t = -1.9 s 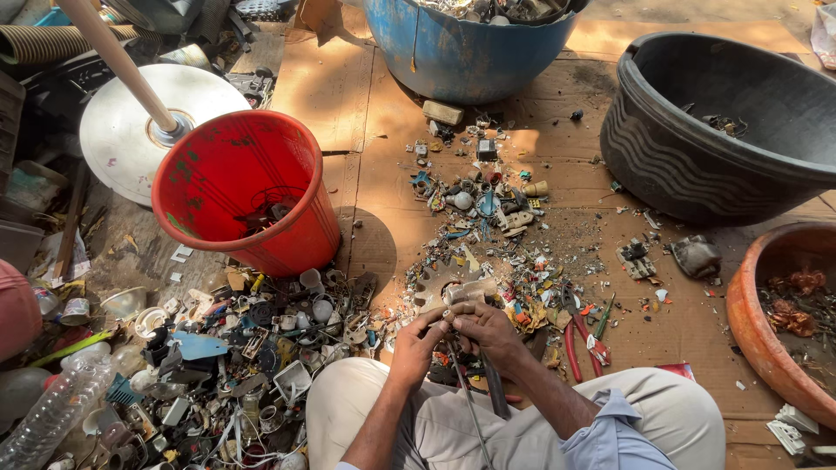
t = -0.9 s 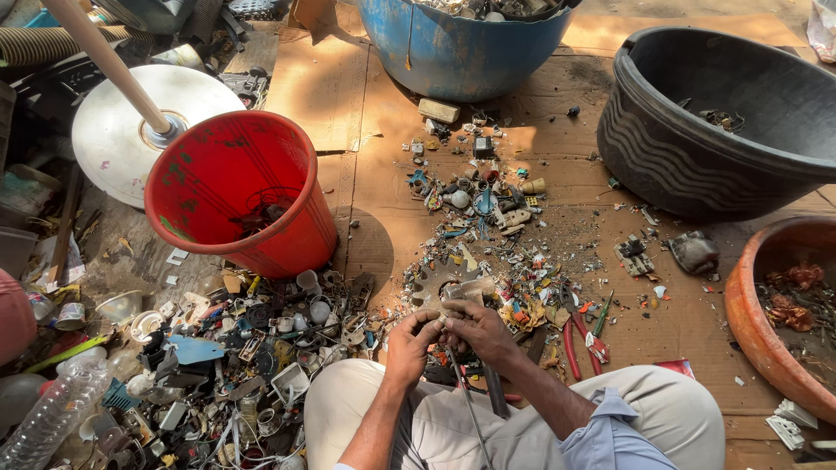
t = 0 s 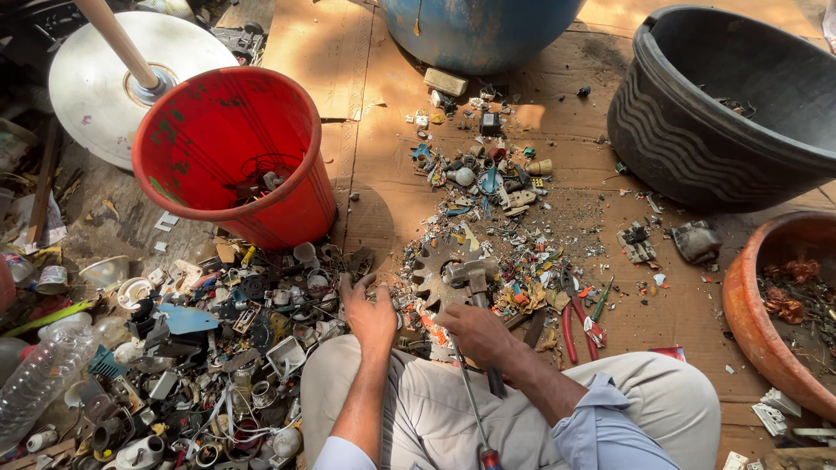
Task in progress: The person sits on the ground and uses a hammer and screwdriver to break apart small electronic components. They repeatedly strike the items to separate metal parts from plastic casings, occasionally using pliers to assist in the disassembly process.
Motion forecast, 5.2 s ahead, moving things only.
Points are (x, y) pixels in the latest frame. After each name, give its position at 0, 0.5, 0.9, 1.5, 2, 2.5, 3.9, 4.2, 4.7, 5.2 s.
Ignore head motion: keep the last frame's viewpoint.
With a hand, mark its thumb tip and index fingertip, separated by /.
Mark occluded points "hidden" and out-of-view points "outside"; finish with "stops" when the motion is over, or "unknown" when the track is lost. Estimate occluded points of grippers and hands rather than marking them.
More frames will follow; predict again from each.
metal hammer with dark handle: (485, 313) (485, 313) (485, 313) (485, 316) (471, 304) (472, 297) (477, 292) (475, 293) (470, 301) (486, 317)
small dark electronic component: (440, 320) (439, 317) (449, 304) (434, 284) stops
left hand: (381, 286)/(372, 276) (397, 296)/(385, 280) (446, 301)/(444, 291) (430, 297)/(435, 273) (435, 288)/(430, 273) (434, 287)/(427, 276) (431, 286)/(422, 272) (434, 292)/(425, 283) (436, 293)/(428, 285) (435, 278)/(429, 265)
right hand: (452, 331)/(439, 322) (444, 324)/(437, 309) (455, 316)/(457, 288) (473, 306)/(476, 313) (463, 310)/(472, 298) (462, 303)/(470, 303) (469, 297)/(476, 288) (466, 301)/(473, 293) (463, 308)/(476, 292) (469, 313)/(479, 318)

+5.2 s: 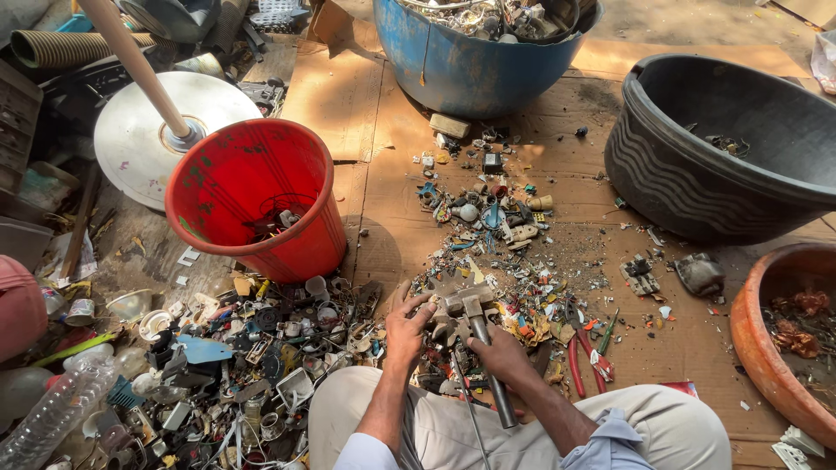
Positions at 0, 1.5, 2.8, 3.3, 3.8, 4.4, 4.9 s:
small dark electronic component: (430, 311) (454, 350) (447, 337) (420, 330) (455, 340) stops
left hand: (436, 306)/(430, 294) (460, 352)/(457, 350) (440, 329)/(445, 320) (415, 316)/(416, 319) (444, 343)/(448, 333) (450, 351)/(452, 342) (437, 335)/(432, 336)
right hand: (470, 341)/(479, 346) (468, 344)/(468, 344) (451, 347)/(451, 337) (466, 338)/(471, 329) (471, 331)/(461, 343) stops

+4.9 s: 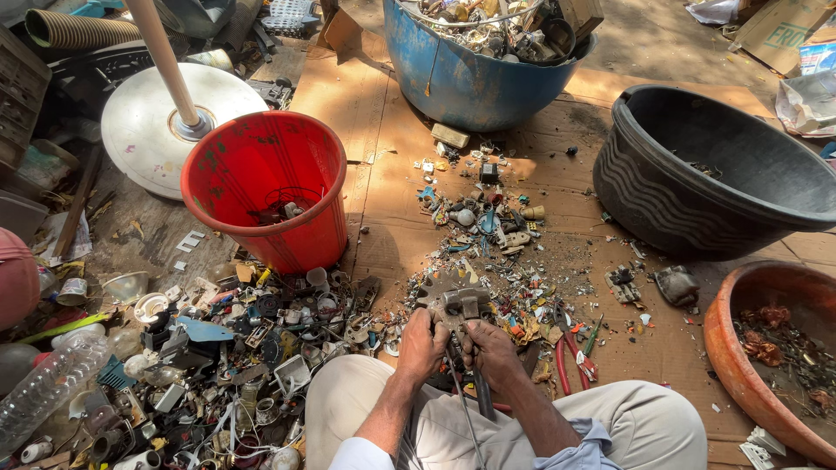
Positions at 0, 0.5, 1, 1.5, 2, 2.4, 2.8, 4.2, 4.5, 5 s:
small dark electronic component: (453, 333) (455, 328) (456, 334) (456, 334) (454, 331) (460, 329) (434, 327) (419, 348) (434, 351) (429, 340)
left hand: (441, 321)/(436, 323) (449, 325)/(452, 322) (450, 331)/(450, 331) (453, 334)/(452, 333) (448, 326)/(448, 326) (449, 337)/(456, 329) (425, 326)/(429, 316) (429, 358)/(424, 350) (447, 357)/(434, 361) (437, 335)/(429, 338)
right hand: (472, 321)/(465, 334) (467, 322)/(460, 339) (468, 324)/(460, 334) (465, 325)/(461, 340) (469, 319)/(459, 333) (467, 327)/(463, 335) (486, 321)/(478, 313) (479, 368)/(470, 351) (555, 335)/(554, 330) (599, 329)/(594, 323)

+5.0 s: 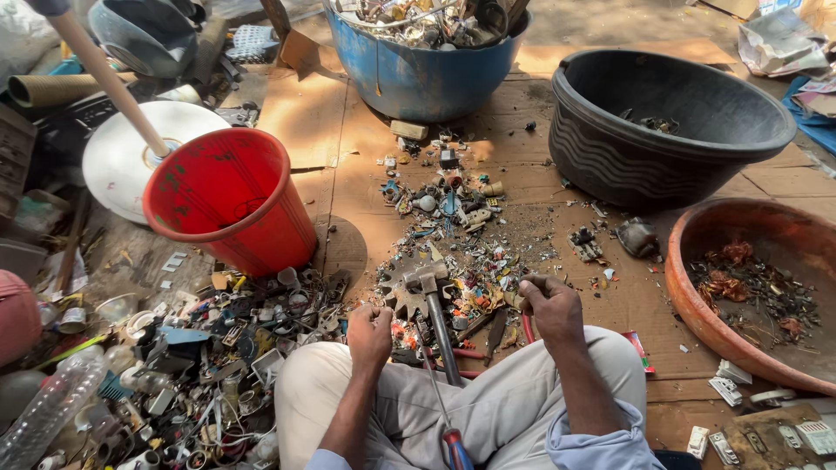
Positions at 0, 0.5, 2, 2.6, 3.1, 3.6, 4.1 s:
small dark electronic component: (381, 312) (385, 293) (381, 253) stops
left hand: (386, 307)/(383, 311) (396, 290)/(393, 293) (386, 248)/(386, 248) (387, 251)/(388, 251) stops
right hand: (524, 281)/(522, 277) (465, 244)/(464, 241) (469, 295)/(464, 282) (482, 273)/(479, 273) (490, 258)/(490, 260) (502, 246)/(494, 230) (485, 255)/(483, 253)

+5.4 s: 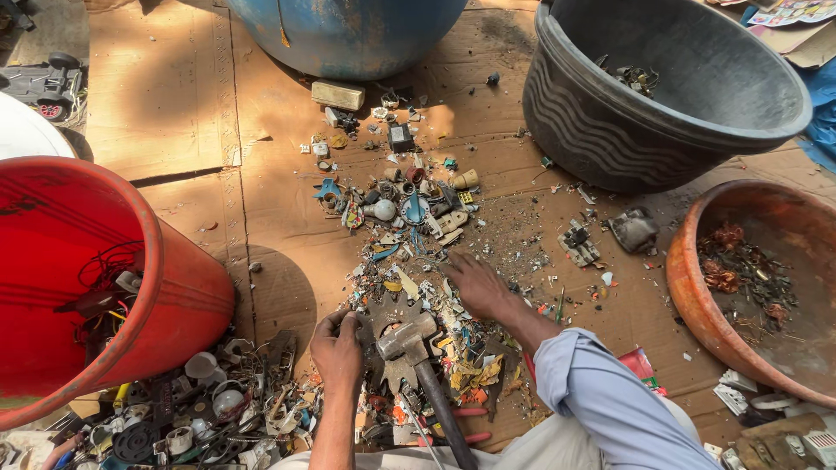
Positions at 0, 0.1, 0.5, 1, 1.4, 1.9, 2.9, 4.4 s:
metal hammer with dark handle: (430, 384) (430, 384) (430, 384) (430, 384) (430, 384) (430, 384) (411, 395) (400, 398)
small dark electronic component: (342, 322) (341, 322) (345, 319) (367, 326) (406, 394) (355, 386) (359, 371) (358, 371)
left hand: (349, 314)/(350, 311) (350, 315)/(351, 312) (355, 313)/(356, 311) (382, 322)/(379, 314) (413, 399)/(411, 387) (354, 383)/(355, 374) stops
right hand: (469, 285)/(443, 263) (467, 299)/(439, 271) (456, 256)/(443, 248) (482, 292)/(487, 284) (425, 411)/(421, 392) (442, 387)/(454, 361) (416, 425)/(423, 378) (411, 422)/(417, 377)

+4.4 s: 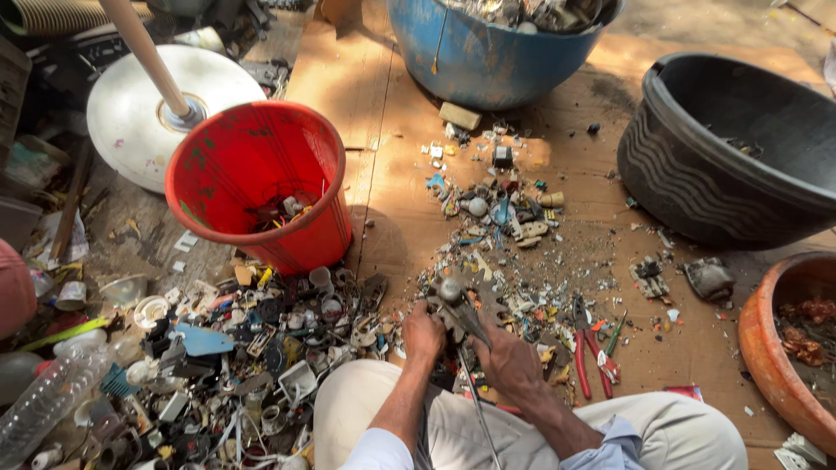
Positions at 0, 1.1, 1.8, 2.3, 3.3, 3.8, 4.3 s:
metal hammer with dark handle: (468, 320) (503, 338) stops
small dark electronic component: (432, 308) (441, 305) (450, 321) (453, 328) (434, 314) (464, 319) (466, 312)
left hand: (431, 314)/(429, 306) (438, 309)/(434, 302) (446, 318)/(445, 319) (444, 326)/(445, 323) (422, 304)/(429, 301) (463, 318)/(468, 316) (454, 307)/(455, 300)
right hand: (473, 340)/(484, 309) (451, 313)/(450, 299) (457, 313)/(453, 320) (460, 320)/(459, 331) (483, 305)/(480, 315) (474, 314)/(471, 322) (483, 306)/(473, 305)

